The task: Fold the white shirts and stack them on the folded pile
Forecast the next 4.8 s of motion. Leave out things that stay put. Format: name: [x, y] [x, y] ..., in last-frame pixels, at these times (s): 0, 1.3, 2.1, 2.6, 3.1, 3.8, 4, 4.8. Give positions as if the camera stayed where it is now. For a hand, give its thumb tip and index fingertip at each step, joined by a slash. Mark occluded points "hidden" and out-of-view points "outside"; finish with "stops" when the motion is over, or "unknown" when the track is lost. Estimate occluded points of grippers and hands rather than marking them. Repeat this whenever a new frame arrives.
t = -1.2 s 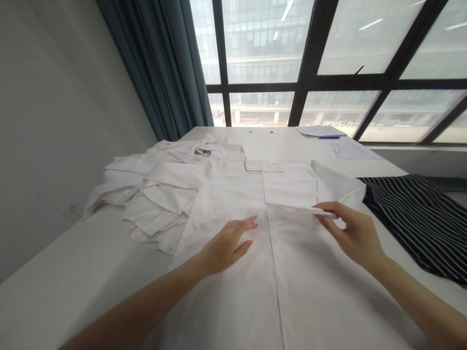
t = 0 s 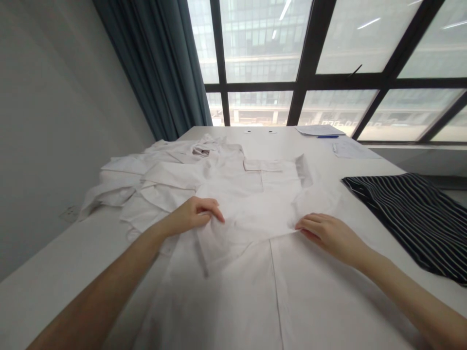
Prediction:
left hand: [214, 220]/[223, 224] [225, 226]/[241, 220] [224, 238]/[240, 222] [234, 230]/[247, 214] [223, 268]/[242, 230] [262, 300]/[272, 255] [262, 296]/[263, 264] [253, 270]/[259, 272]
right hand: [305, 229]/[297, 233] [309, 215]/[303, 205] [304, 225]/[294, 221] [296, 276]/[270, 232] [296, 289]/[265, 259] [325, 210]/[323, 199] [328, 205]/[328, 197] [335, 204]/[333, 193]

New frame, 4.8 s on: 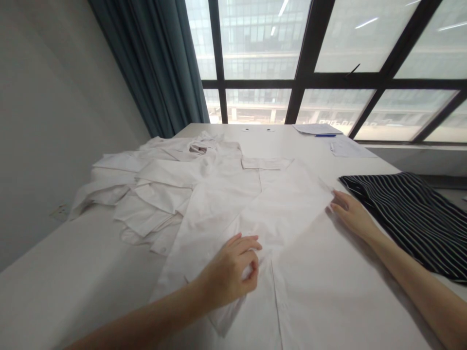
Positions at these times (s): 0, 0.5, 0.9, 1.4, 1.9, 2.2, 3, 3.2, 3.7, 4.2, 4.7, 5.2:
white long-sleeved shirt: [271, 248] [270, 246] [271, 245] [272, 243] [271, 236] [270, 233] [270, 235] [271, 235] [271, 239] [272, 243] stops
left hand: [251, 269]/[257, 272] [258, 278]/[273, 255] [266, 300]/[277, 259] [260, 269]/[273, 248] [252, 269]/[270, 248] [251, 269]/[271, 248] [254, 276]/[273, 252] [253, 277]/[273, 254] [253, 280]/[274, 257] [229, 239]/[231, 227] [224, 258]/[230, 242] [221, 246]/[223, 229]
right hand: [332, 203]/[330, 192] [328, 211]/[324, 202] [297, 205]/[293, 192] [301, 187]/[299, 177] [294, 176]/[295, 170] [293, 170]/[295, 165] [291, 172]/[290, 167] [285, 183]/[283, 176] [298, 179]/[297, 172] [301, 189]/[297, 181] [304, 199]/[299, 191] [323, 192]/[319, 184]

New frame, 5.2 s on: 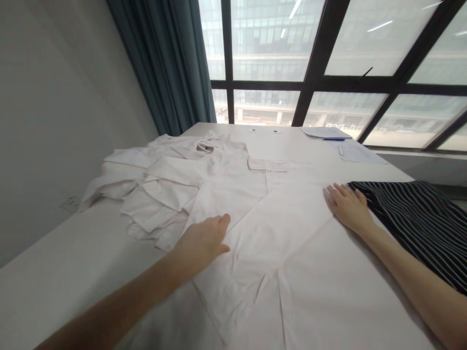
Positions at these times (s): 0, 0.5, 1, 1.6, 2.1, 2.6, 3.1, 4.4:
left hand: [225, 246]/[228, 229] [258, 275]/[273, 255] [255, 263]/[268, 243] [245, 244]/[247, 246] [254, 259]/[249, 260] [252, 267]/[243, 263] [250, 255]/[243, 250] [243, 249]/[245, 253]
right hand: [331, 197]/[327, 188] [300, 215]/[291, 201] [303, 210]/[297, 198] [305, 209]/[296, 202] [276, 264]/[275, 260] [276, 261]/[274, 252] [278, 247]/[275, 244] [260, 239]/[256, 239]

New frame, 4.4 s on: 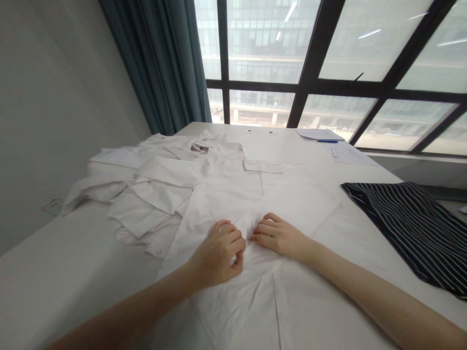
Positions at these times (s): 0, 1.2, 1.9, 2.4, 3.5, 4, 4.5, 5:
left hand: [238, 253]/[240, 257] [245, 261]/[264, 246] [247, 271]/[266, 252] [249, 285]/[266, 253] [251, 284]/[266, 253] [250, 284]/[266, 253] [250, 286]/[268, 262] [248, 272]/[261, 252]
right hand: [255, 243]/[252, 242] [265, 224]/[254, 211] [279, 195]/[275, 184] [286, 184]/[285, 176] [292, 173]/[296, 168] [293, 172]/[297, 166] [292, 174]/[292, 167] [291, 220]/[283, 208]

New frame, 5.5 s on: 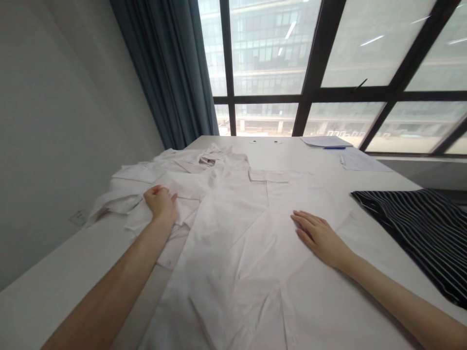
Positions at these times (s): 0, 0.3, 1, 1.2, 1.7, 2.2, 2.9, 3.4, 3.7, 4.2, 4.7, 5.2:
right hand: [298, 230]/[290, 218] [298, 230]/[290, 218] [298, 230]/[291, 218] [298, 230]/[292, 217] [299, 230]/[291, 218] [299, 230]/[291, 218] [299, 230]/[290, 218] [298, 230]/[291, 218] [299, 230]/[291, 218] [302, 233]/[292, 213] [306, 237]/[297, 236] [326, 205]/[323, 206]

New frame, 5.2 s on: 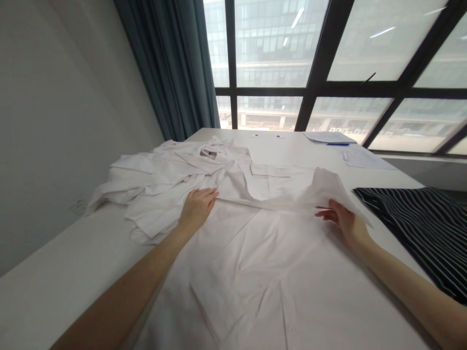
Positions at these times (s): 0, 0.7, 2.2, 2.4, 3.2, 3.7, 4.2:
left hand: [214, 197]/[219, 194] [214, 198]/[220, 195] [223, 215]/[240, 208] [221, 212]/[238, 206] [213, 203]/[229, 194] [214, 203]/[226, 192] [206, 197]/[217, 189]
right hand: [328, 200]/[324, 202] [339, 199]/[347, 194] [347, 201]/[351, 191] [360, 190]/[358, 183] [361, 193]/[350, 198] [330, 215]/[326, 213] [331, 237]/[333, 237]

